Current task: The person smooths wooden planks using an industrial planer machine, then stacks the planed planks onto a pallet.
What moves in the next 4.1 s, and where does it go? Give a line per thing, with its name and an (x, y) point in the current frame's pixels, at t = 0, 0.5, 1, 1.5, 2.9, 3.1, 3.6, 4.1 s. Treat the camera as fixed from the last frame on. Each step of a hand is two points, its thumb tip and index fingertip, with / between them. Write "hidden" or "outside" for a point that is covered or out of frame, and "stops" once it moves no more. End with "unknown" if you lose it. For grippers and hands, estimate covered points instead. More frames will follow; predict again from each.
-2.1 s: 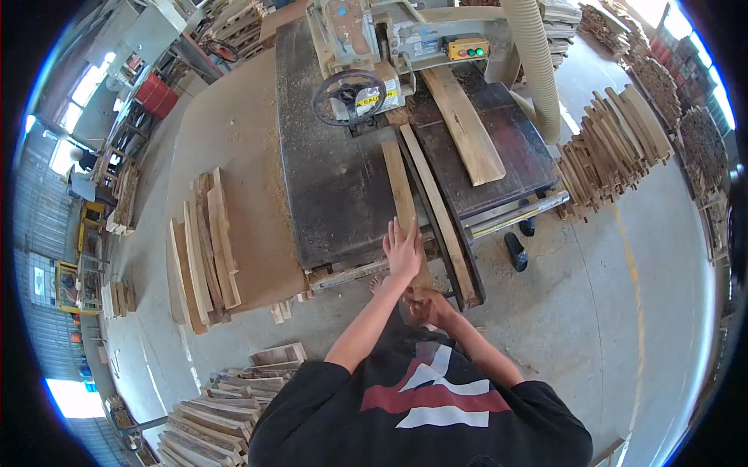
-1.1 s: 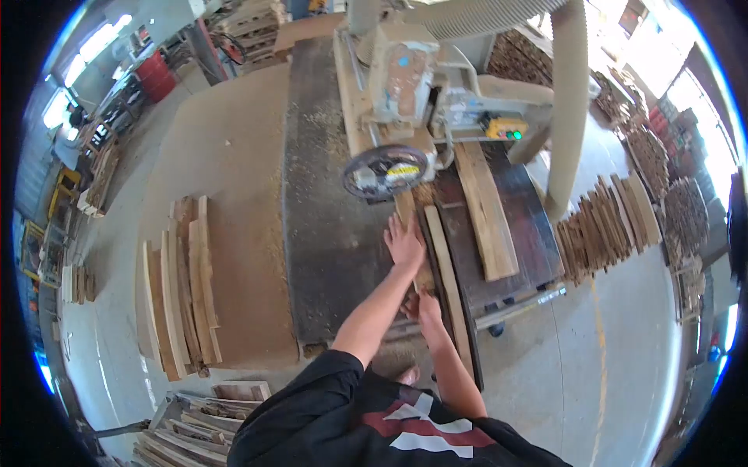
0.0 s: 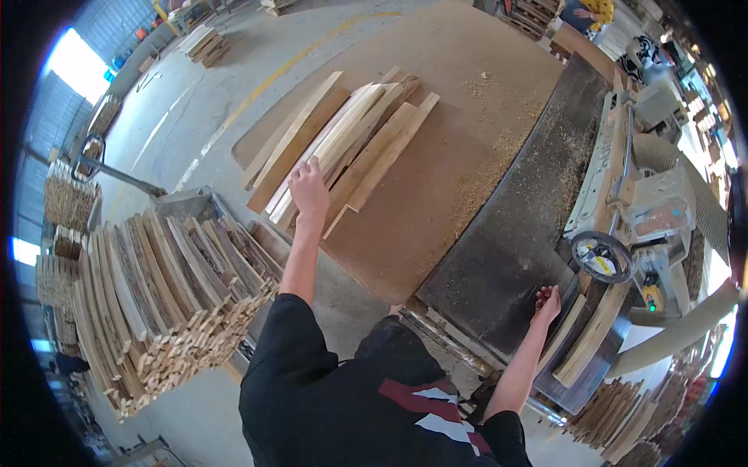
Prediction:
pale wooden plank: (339, 138) (430, 224) (516, 330) (535, 334) (574, 278) (574, 278) hidden hidden
narrow light wooden plank: (395, 149) (395, 149) (395, 149) (395, 149) (395, 149) (395, 149) (417, 163) (489, 258)
left hand: (317, 173)/(314, 156) (423, 239)/(445, 243) (514, 354)/(511, 336) (530, 355)/(528, 336) (553, 277)/(553, 280) (494, 238)/(493, 231) (414, 225)/(403, 198) (476, 319)/(490, 288)
right hand: (558, 285)/(551, 286) (524, 327)/(517, 323) (466, 392)/(458, 384) (495, 390)/(477, 384) (563, 313)/(536, 315) (555, 311)/(532, 314) (550, 312)/(533, 314) (469, 341)/(464, 330)

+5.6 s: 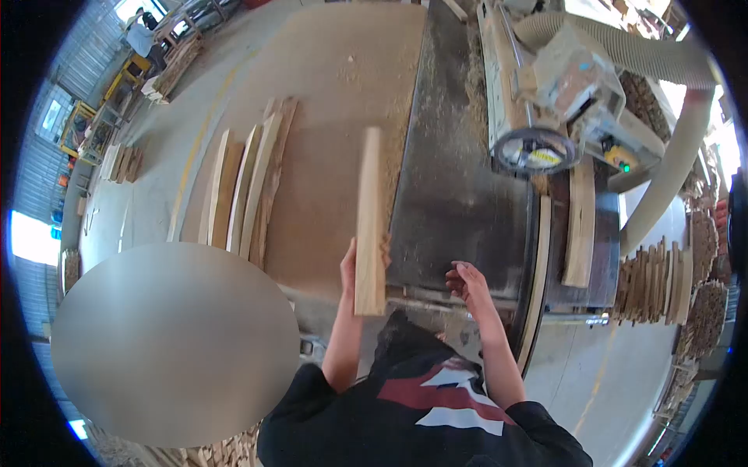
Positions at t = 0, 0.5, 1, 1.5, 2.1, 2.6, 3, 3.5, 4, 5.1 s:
honey-colored wooden plank: (370, 222) (489, 266) (518, 250) (523, 207) (521, 191) hidden hidden hidden hidden hidden
thin bark-edged wooden plank: (204, 217) (204, 217) (204, 217) (204, 217) (204, 217) (215, 202) (219, 217) (246, 225) (526, 301) (530, 212)
left hand: (356, 239)/(381, 233) (491, 297)/(481, 280) (526, 283)/(527, 265) (529, 222)/(528, 204) (241, 160)/(231, 156) (221, 208)/(214, 223) (229, 245)/(227, 246) (275, 248)/(266, 240) (500, 306)/(488, 286) (529, 221)/(529, 202)
right hand: (461, 265)/(453, 265) (467, 354)/(465, 347) (509, 325)/(491, 327) (512, 263)/(501, 276) (522, 203)/(507, 220) (510, 202)/(503, 222) (510, 211)/(504, 220) (494, 288)/(487, 289) (492, 355)/(473, 352) (518, 262)/(507, 267)

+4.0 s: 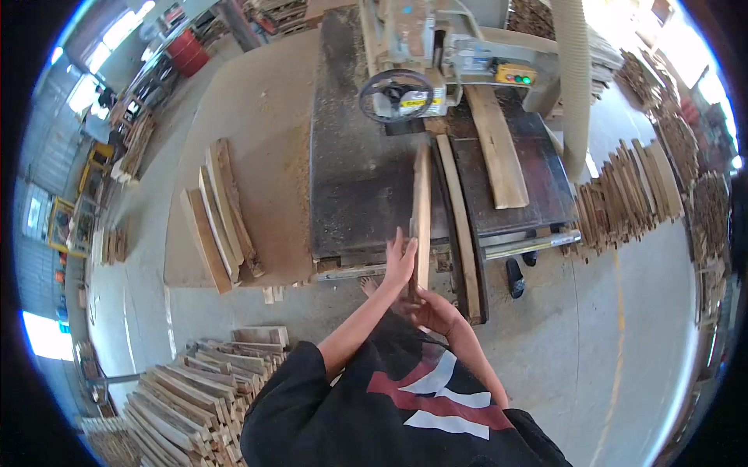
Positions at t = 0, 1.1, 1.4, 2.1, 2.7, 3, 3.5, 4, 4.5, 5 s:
thin bark-edged wooden plank: (421, 219) (418, 150) (409, 146) hidden hidden hidden hidden hidden hidden hidden
thick pale-edged wooden plank: (217, 224) (217, 224) (217, 224) (215, 213) (331, 207) (395, 209) (404, 207) (426, 197) (425, 163) (421, 142)
left hand: (413, 240)/(401, 228) (428, 161)/(421, 144) (409, 140)/(401, 131) (230, 225)/(215, 217) (321, 217)/(327, 213) (409, 228)/(398, 220) (420, 229)/(406, 219) (438, 222)/(433, 204) (422, 164)/(414, 145) (252, 193)/(245, 184)
right hand: (418, 288)/(403, 293) (433, 202)/(423, 210) (429, 174)/(418, 183) (407, 144)/(405, 155) (398, 244)/(394, 249) (397, 299)/(400, 296) (431, 290)/(447, 273) (435, 273)/(424, 278) (423, 201)/(416, 212) (416, 149)/(408, 161)

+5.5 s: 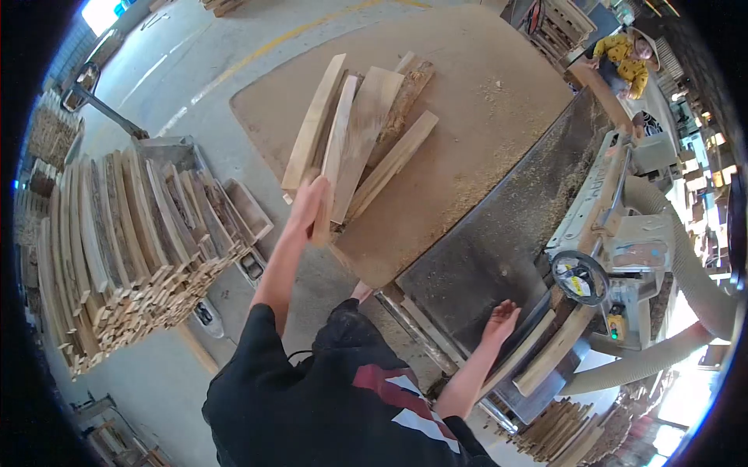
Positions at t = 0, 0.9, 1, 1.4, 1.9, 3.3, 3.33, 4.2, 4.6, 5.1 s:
orange-brown wooden plank: (334, 158) (486, 344) (489, 348) (512, 331) (530, 312) (549, 294) (550, 292) hidden hidden hidden
wide wooden board: (366, 140) (366, 140) (366, 140) (366, 140) (366, 140) (364, 126) (364, 127) (478, 347) (493, 344) (520, 324)
left hand: (327, 183)/(311, 165) (462, 373)/(471, 351) (468, 375)/(478, 356) (502, 355)/(504, 333) (533, 324)/(534, 302) (358, 183)/(339, 154) (359, 185)/(342, 156) (445, 361)/(458, 365) (470, 365)/(477, 343) (510, 333)/(511, 314)
right hand: (521, 310)/(514, 302) (432, 388)/(427, 381) (444, 395)/(438, 386) (469, 380)/(450, 374) (498, 346)/(484, 344) (548, 284)/(536, 284) (545, 284)/(534, 284) (449, 399)/(429, 387) (441, 391)/(438, 386) (483, 363)/(465, 363)

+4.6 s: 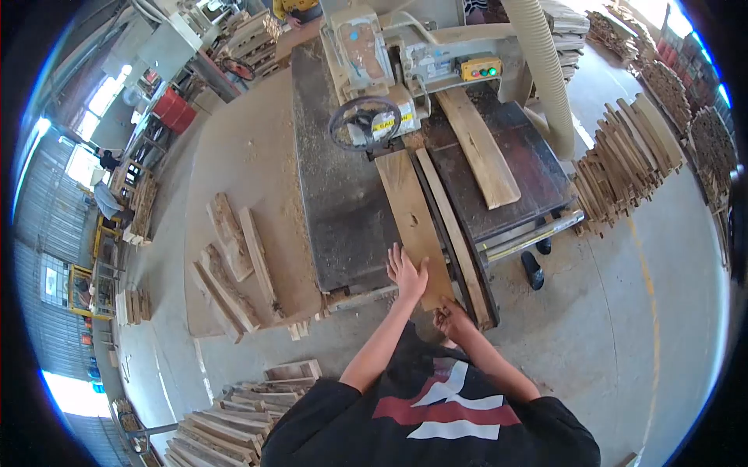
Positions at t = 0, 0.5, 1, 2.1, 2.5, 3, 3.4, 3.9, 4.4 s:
wide wooden board: (413, 228) (405, 193) (395, 182) (387, 167) (382, 152) hidden hidden hidden hidden
narrow plank with dark knot: (258, 262) (258, 262) (258, 262) (258, 262) (253, 255) (306, 265) (415, 240) (417, 203) (395, 226)
left hand: (425, 257)/(401, 244) (409, 206)/(388, 201) (396, 187)/(376, 183) (329, 194)/(317, 186) (258, 289)/(238, 284) (319, 280)/(311, 275) (422, 280)/(410, 266) (432, 225)/(416, 217) (389, 276)/(378, 270)
right hand: (440, 296)/(439, 296) (432, 243)/(424, 261) (423, 225)/(416, 242) (409, 179)/(406, 195) (394, 175)/(392, 184) (388, 286)/(387, 295) (430, 310)/(431, 309) (444, 259)/(429, 273) (461, 258)/(469, 250)

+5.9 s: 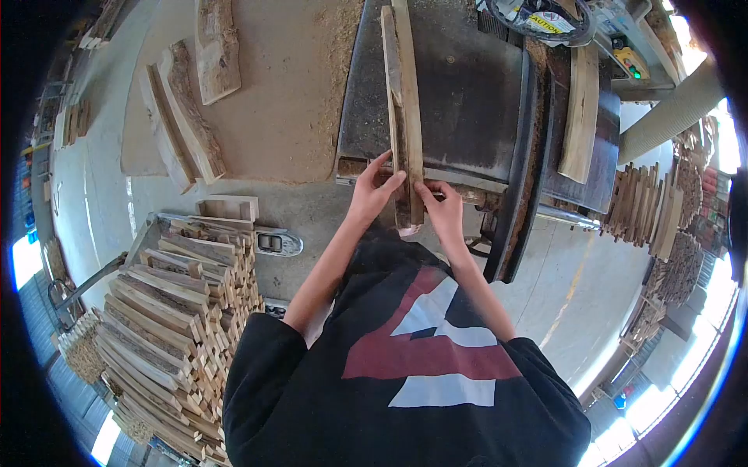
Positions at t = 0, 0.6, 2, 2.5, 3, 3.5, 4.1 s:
narrow plank with dark knot: (395, 117) (394, 103) (515, 86) (521, 58) hidden hidden hidden
long pale wooden strip: (411, 111) (420, 94) (533, 155) (533, 154) (527, 165) stops
flat tan wooden plank: hidden hidden outside outside (464, 21) (507, 168) (539, 110)
left hand: (403, 178)/(390, 153) (414, 140)/(383, 111) (511, 43)/(502, 37) outside (416, 62)/(439, 79) (472, 188)/(460, 159) (519, 120)/(503, 102)
right hand: (420, 186)/(426, 187) (419, 183)/(429, 182) (516, 236)/(530, 231) (515, 237)/(529, 234) (523, 214)/(527, 202) (466, 232)/(454, 222) (505, 184)/(480, 185)

